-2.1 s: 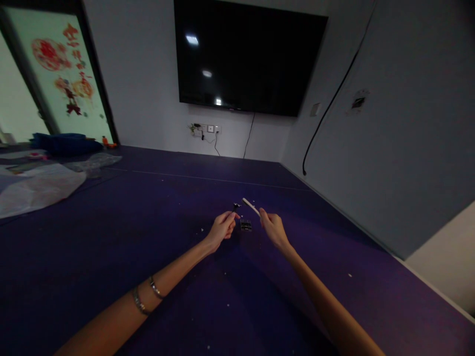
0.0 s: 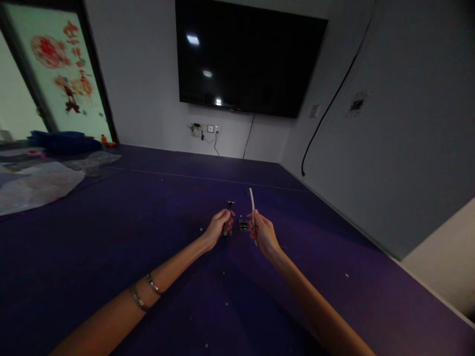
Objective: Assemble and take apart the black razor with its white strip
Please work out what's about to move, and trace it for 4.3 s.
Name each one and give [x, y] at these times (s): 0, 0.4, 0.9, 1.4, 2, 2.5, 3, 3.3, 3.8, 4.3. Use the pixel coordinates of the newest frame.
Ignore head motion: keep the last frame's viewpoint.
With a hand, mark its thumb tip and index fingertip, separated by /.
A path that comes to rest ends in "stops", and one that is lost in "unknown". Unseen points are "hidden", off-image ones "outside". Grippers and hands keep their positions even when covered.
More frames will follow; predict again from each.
black and silver razor: [229, 214] [229, 211] [230, 214] [232, 212] [236, 218] [236, 220] [237, 218] [235, 215] [232, 216] [231, 212]
long white strip: [253, 212] [241, 219] [239, 223] [248, 210] [256, 226] [266, 222] [261, 234] [259, 201] [239, 225] [240, 224]
left hand: [231, 212]/[234, 217] [233, 212]/[235, 214] [234, 213]/[237, 215] [233, 215]/[238, 216] [235, 223]/[242, 222] [237, 224]/[244, 224] [238, 221]/[244, 221] [240, 214]/[242, 216] [240, 216]/[238, 217] [238, 215]/[236, 216]
right hand: [255, 211]/[248, 217] [241, 218]/[236, 222] [240, 226]/[237, 232] [253, 217]/[247, 225] [265, 226]/[260, 234] [272, 226]/[267, 234] [270, 233]/[265, 241] [262, 210]/[253, 211] [240, 225]/[239, 234] [239, 226]/[237, 236]

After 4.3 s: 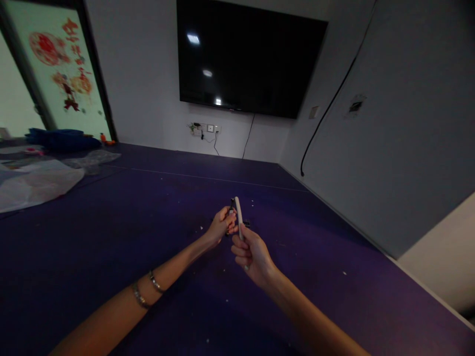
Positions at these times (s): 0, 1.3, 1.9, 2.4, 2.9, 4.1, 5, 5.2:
black and silver razor: [232, 211] [233, 210] [234, 210] [233, 211] [225, 213] [229, 222] stops
long white strip: [240, 222] [241, 225] [243, 222] [240, 227] [244, 215] [237, 212] [239, 212] [241, 210]
left hand: [238, 214]/[236, 215] [239, 215]/[237, 216] [240, 216]/[237, 217] [239, 216]/[236, 217] [229, 213]/[231, 213] [231, 225]/[234, 224] stops
right hand: [239, 224]/[238, 234] [241, 225]/[242, 237] [240, 227]/[240, 238] [240, 227]/[240, 237] [243, 219]/[241, 222] [240, 210]/[245, 219] [242, 210]/[247, 219] unknown

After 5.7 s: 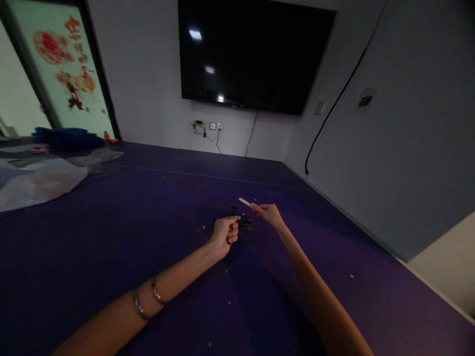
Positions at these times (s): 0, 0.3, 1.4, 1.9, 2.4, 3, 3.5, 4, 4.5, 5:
black and silver razor: [233, 216] [225, 202] [227, 202] [234, 215] [235, 217] [233, 218] [233, 219] [240, 221] stops
long white strip: [249, 205] [255, 199] [238, 245] stops
black razor head: hidden hidden hidden hidden [248, 221] [247, 214] [246, 212] [244, 207] stops
left hand: [237, 219]/[239, 218] [232, 205]/[233, 205] [233, 204]/[234, 204] [239, 213]/[242, 212] [239, 216]/[242, 214] [238, 217]/[239, 215] [237, 216]/[240, 214] [247, 227]/[241, 221] stops
right hand: [252, 204]/[253, 213] [255, 204]/[253, 207] [241, 221]/[245, 227] [251, 221]/[249, 220] [250, 223]/[248, 222] [252, 218]/[247, 215] [253, 217]/[247, 212] [249, 209]/[244, 203] stops

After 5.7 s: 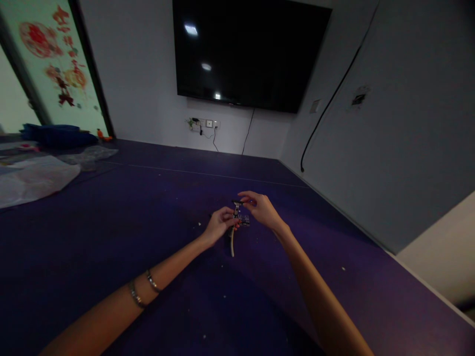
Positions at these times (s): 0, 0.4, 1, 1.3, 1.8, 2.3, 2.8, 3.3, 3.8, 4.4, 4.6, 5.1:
black and silver razor: [235, 216] [228, 208] [227, 214] [226, 223] [225, 232] stops
black razor head: [237, 203] [227, 191] [228, 202] [229, 215] [229, 215] hidden hidden hidden hidden hidden hidden hidden
left hand: [240, 219]/[236, 215] [230, 204]/[228, 199] [217, 204]/[216, 205] [214, 218]/[213, 209] [215, 221]/[217, 212] [228, 214]/[231, 202] [231, 215]/[235, 201] [228, 211]/[235, 206] [229, 212]/[233, 211] [224, 214]/[231, 214] [226, 215]/[233, 215] [242, 223]/[244, 211]
right hand: [245, 204]/[237, 195] [239, 205]/[237, 211] [227, 215]/[230, 224] [224, 227]/[230, 227] [228, 223]/[232, 225] [234, 207]/[237, 205] [235, 208]/[239, 202] [237, 215]/[237, 206] [239, 210]/[239, 204] [236, 214]/[233, 215] [238, 214]/[235, 215] [250, 216]/[248, 214]

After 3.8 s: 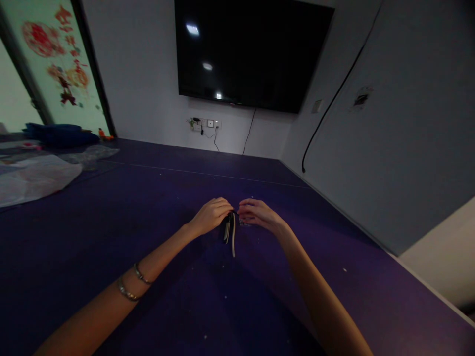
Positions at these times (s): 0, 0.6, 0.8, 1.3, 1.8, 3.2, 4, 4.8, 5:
black and silver razor: [226, 230] [226, 230] [226, 230] [226, 230] [226, 230] [229, 220] [227, 214] [293, 231] [301, 236]
black razor head: hidden hidden hidden hidden hidden [229, 214] [228, 201] [286, 213] [292, 223]
left hand: [230, 212]/[235, 212] [226, 214]/[232, 214] [228, 215]/[234, 215] [243, 224]/[245, 211] [242, 224]/[246, 214] [232, 232]/[226, 231] [227, 221]/[224, 224] [240, 237]/[232, 238] [237, 236]/[233, 237]
right hand: [240, 210]/[240, 205] [238, 214]/[234, 215] [239, 215]/[236, 215] [252, 216]/[249, 214] [251, 219]/[247, 217] [254, 210]/[249, 209] [227, 213]/[229, 214] [288, 226]/[290, 229] [299, 234]/[302, 237]

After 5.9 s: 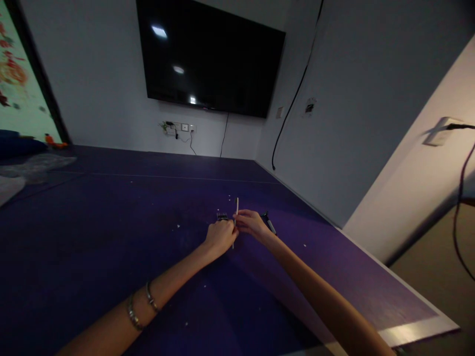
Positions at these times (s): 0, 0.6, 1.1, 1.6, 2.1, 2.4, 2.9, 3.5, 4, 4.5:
long white strip: [236, 220] [283, 224] [281, 228] stops
razor blade cartridge pack: [222, 218] [221, 217] [221, 217] [234, 220] [253, 225] [285, 216] [290, 224] stops
left hand: [235, 228]/[232, 229] [221, 220]/[220, 212] [220, 221]/[222, 214] [231, 224]/[233, 211] [244, 230]/[246, 213] [228, 227]/[230, 216] [224, 231]/[226, 221] [201, 227]/[203, 218] [173, 222]/[173, 214] [173, 225]/[174, 217]
right hand: [234, 215]/[236, 214] [280, 219]/[279, 222] [280, 223]/[279, 225] [260, 225]/[256, 211] [257, 233]/[250, 218] [287, 222]/[282, 210] [292, 228]/[285, 214] [280, 219]/[276, 205] [245, 240]/[244, 225] [245, 241]/[243, 229]

